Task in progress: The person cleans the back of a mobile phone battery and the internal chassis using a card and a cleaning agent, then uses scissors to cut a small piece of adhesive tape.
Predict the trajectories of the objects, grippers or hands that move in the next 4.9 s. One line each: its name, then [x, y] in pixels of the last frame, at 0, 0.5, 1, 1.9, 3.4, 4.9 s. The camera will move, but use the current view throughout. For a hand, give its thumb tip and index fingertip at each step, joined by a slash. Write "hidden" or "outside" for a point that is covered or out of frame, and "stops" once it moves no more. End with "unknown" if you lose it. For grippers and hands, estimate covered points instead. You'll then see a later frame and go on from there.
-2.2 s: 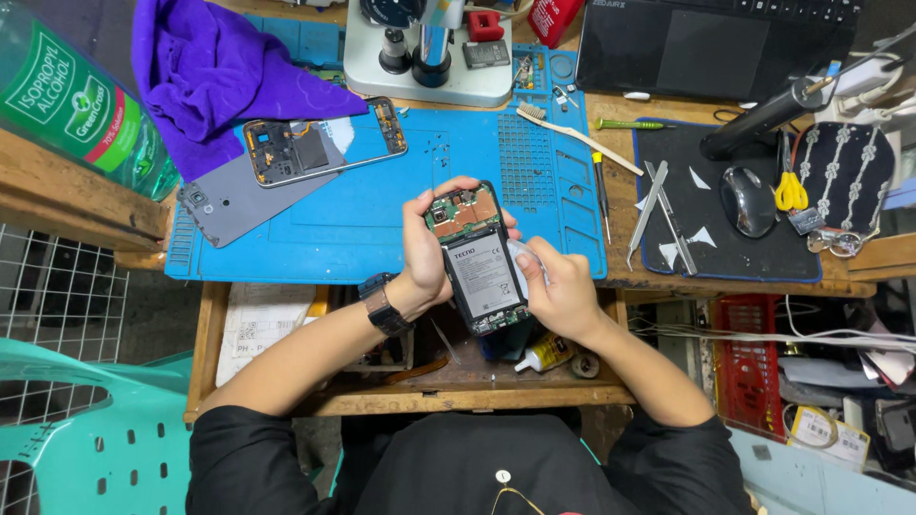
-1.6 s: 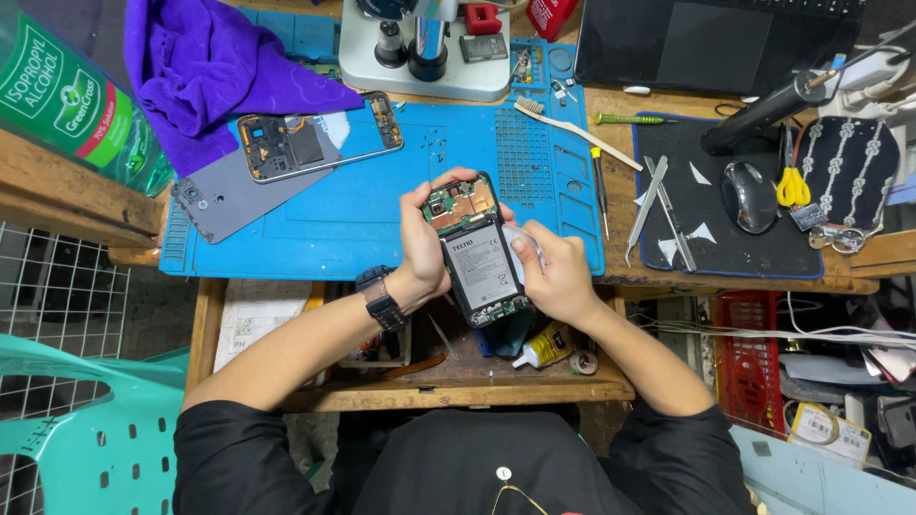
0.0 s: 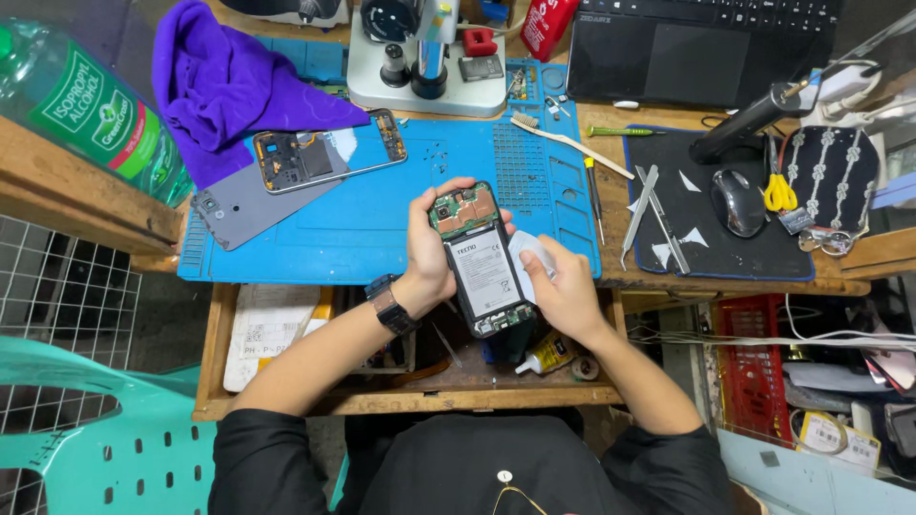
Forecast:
opened phone with exposed battery: [481, 259] [480, 262] [458, 272] [455, 292] [439, 297] [449, 301]
thin white plastic card: [530, 262] [532, 268] [518, 284] [522, 296] [517, 316] [522, 326]
left hand: [431, 188]/[476, 181] [427, 188]/[473, 179] [439, 249]/[493, 252] [436, 294]/[483, 275] [426, 306]/[476, 275] [421, 328]/[494, 287]
right hand: [522, 253]/[528, 263] [526, 266]/[521, 263] [504, 292]/[494, 264] [520, 318]/[523, 353] [530, 324]/[519, 350] [522, 336]/[513, 342]

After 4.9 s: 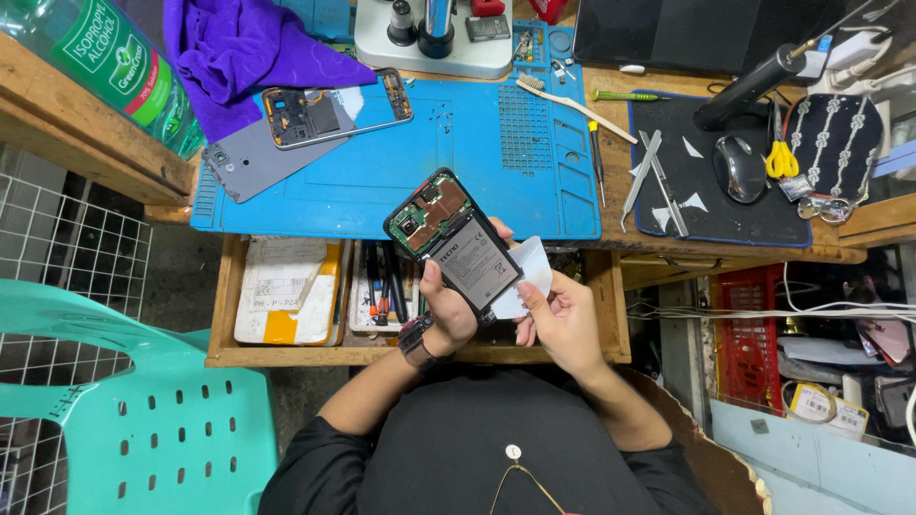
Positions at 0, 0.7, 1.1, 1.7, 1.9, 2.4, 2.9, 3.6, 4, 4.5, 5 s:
opened phone with exposed battery: [452, 243] [442, 243] [441, 245] [444, 277] [445, 261] [450, 247] [456, 240] [454, 253] [457, 276] [461, 273] [467, 261]
thin white plastic card: [524, 276] [521, 275] [523, 275] [530, 278] [530, 282] [530, 280] [529, 275] [539, 294] [543, 306] [543, 303] [541, 294]
left hand: [424, 265]/[497, 233] [412, 259]/[474, 217] [415, 269]/[478, 224] [446, 321]/[495, 249] [436, 299]/[496, 243] [427, 269]/[487, 226] [432, 242]/[496, 228] [378, 260]/[487, 225] [395, 312]/[497, 248] [418, 316]/[506, 254] [444, 293]/[509, 241]
right hand: [523, 285]/[515, 293] [518, 288]/[514, 296] [536, 285]/[519, 291] [532, 291]/[538, 257] [537, 281]/[535, 252] [535, 277]/[531, 246] [530, 270]/[528, 238] [536, 291]/[536, 267] [530, 304]/[546, 282] [529, 296]/[546, 282] [528, 286]/[540, 274]

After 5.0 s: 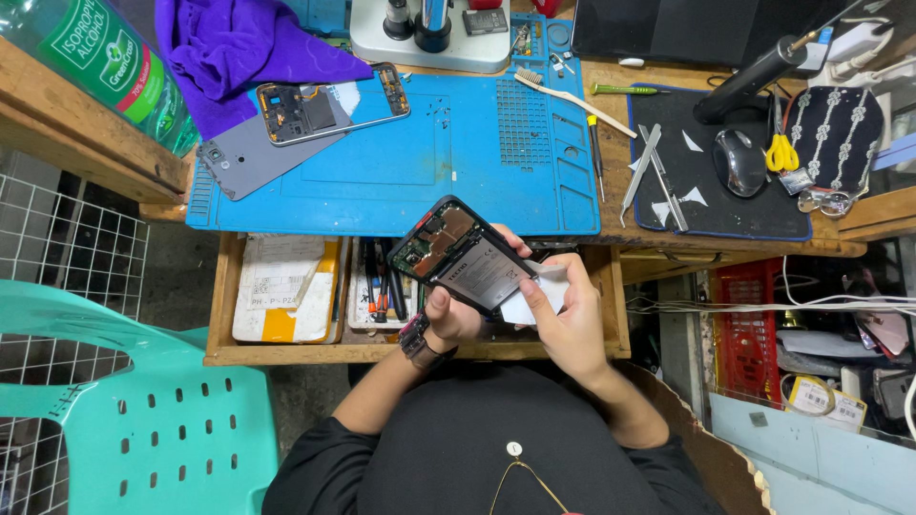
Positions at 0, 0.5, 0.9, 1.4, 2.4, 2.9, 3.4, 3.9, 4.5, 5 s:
opened phone with exposed battery: [462, 260] [466, 252] [442, 243] [404, 208] [435, 227] [444, 229] [459, 236] [461, 242] [466, 245] [474, 271]
thin white plastic card: [538, 292] [542, 274] [521, 269] [548, 274] [539, 254] [535, 257] [527, 260] [523, 263] [523, 258] [526, 280]
left hand: [440, 293]/[505, 239] [462, 283]/[498, 219] [426, 271]/[435, 176] [365, 196]/[426, 165] [397, 213]/[446, 165] [383, 207]/[467, 176] [403, 204]/[483, 189] [404, 203]/[486, 204] [416, 208]/[484, 199] [414, 205]/[483, 193]
right hand: [525, 284]/[537, 272] [501, 305]/[536, 257] [513, 252]/[515, 241] [574, 251]/[571, 255] [543, 244]/[544, 232] [532, 249]/[538, 227] [518, 256]/[526, 233] [514, 256]/[527, 241] [512, 253]/[522, 241] [523, 269]/[528, 262]

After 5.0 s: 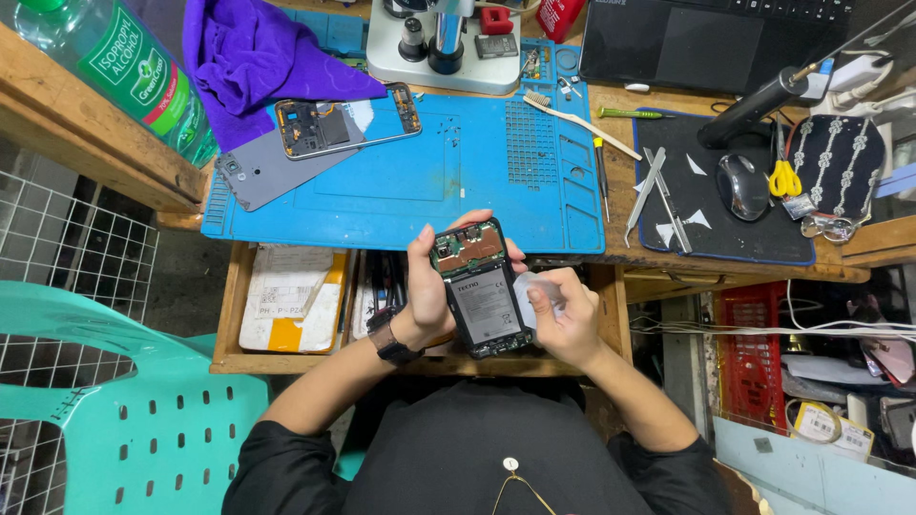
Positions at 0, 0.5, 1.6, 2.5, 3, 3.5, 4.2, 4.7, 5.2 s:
thin white plastic card: [532, 298] [531, 299] [538, 301] [534, 298] [534, 298] [519, 289] [517, 282] [532, 291] [529, 286]
left hand: [426, 222]/[493, 212] [437, 223]/[498, 214] [448, 221]/[503, 213] [448, 222]/[500, 213] [444, 218]/[497, 210] [431, 220]/[485, 209] [432, 218]/[486, 208] [433, 221]/[486, 214] [423, 222]/[477, 209]
right hand: [530, 287]/[536, 280] [527, 283]/[529, 278] [535, 288]/[536, 286] [533, 282]/[533, 280] [531, 286]/[534, 282] [517, 274]/[519, 273] [512, 270]/[518, 269] [539, 270]/[534, 261] [787, 418]/[699, 366]

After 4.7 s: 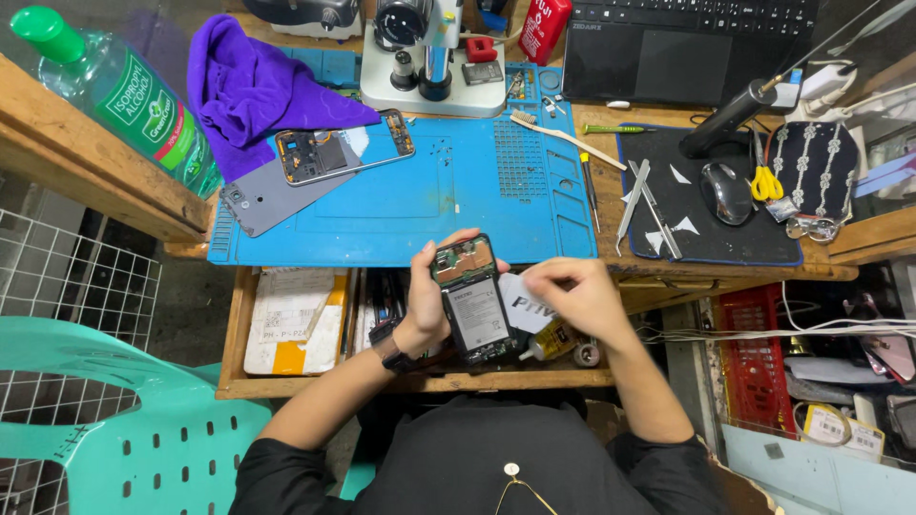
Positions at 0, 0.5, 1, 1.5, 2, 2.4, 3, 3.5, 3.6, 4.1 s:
thin white plastic card: [527, 300] [524, 296] [523, 298] [522, 298] [520, 295] [516, 293] [507, 294] [505, 298] [504, 300] [502, 293]
right hand: [532, 280]/[527, 271] [775, 403]/[690, 361] [840, 337]/[774, 240] [745, 193]/[667, 125] [629, 336]/[613, 315] [511, 283]/[517, 285] [503, 282]/[504, 285] [501, 288]/[503, 292] stops

